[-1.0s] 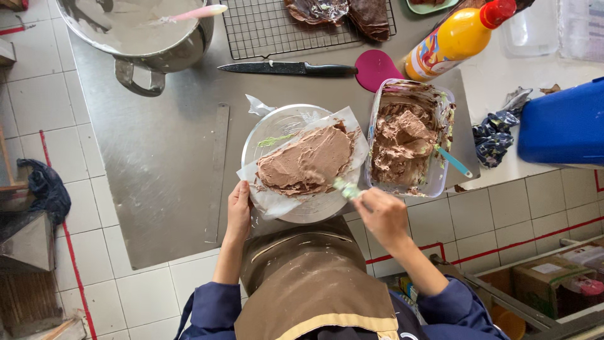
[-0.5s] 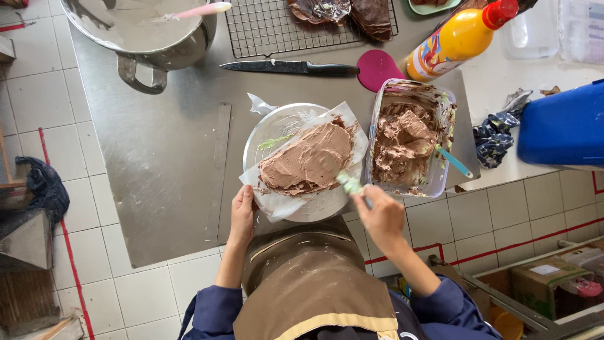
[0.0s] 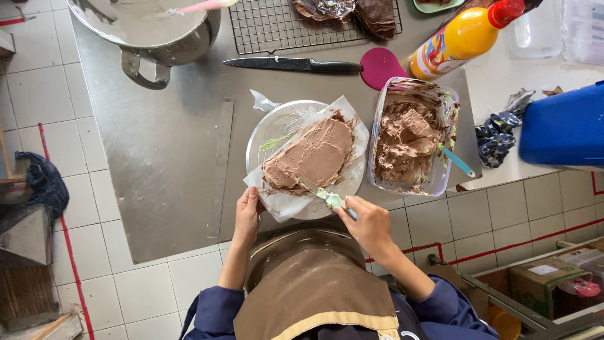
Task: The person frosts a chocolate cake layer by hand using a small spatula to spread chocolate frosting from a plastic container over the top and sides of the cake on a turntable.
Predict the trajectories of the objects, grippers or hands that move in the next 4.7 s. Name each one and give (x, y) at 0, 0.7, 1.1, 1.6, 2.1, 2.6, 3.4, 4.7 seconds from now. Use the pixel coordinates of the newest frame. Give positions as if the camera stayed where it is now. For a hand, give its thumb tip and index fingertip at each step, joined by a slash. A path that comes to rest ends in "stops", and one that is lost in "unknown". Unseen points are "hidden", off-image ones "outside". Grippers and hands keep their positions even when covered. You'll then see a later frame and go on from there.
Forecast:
small spatula with light blue-green handle: (329, 198) (325, 198) (322, 184) (314, 198) (306, 166) (318, 147) (316, 145) (339, 122)
left hand: (252, 189)/(267, 187) (250, 189)/(265, 188) (246, 182)/(262, 179) (246, 181)/(262, 182) (246, 165)/(257, 165) (244, 155)/(254, 155) (247, 127)/(255, 135) (284, 100)/(278, 104)
right hand: (337, 208)/(348, 209) (335, 210)/(340, 211) (331, 193)/(338, 194) (325, 210)/(334, 211) (316, 173)/(321, 162) (334, 149)/(330, 145) (329, 151)/(331, 141) (349, 127)/(358, 121)

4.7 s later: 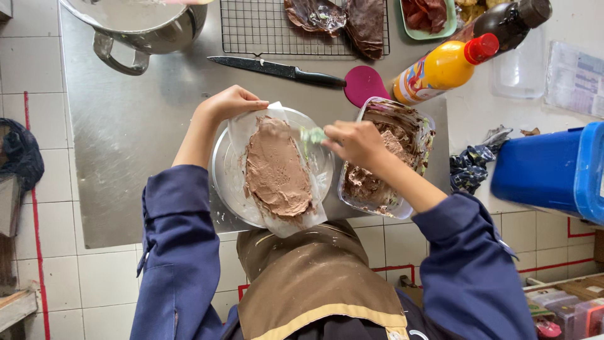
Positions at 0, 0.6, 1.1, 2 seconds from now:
small spatula with light blue-green handle: (312, 136) (308, 167) (315, 181) (334, 194)
left hand: (265, 105)/(260, 109) (279, 104)/(273, 105) (290, 106)/(283, 105) (230, 126)/(231, 135)
right hand: (322, 142)/(332, 138) (320, 173)/(323, 164) (330, 187)/(334, 183) (340, 205)/(351, 202)

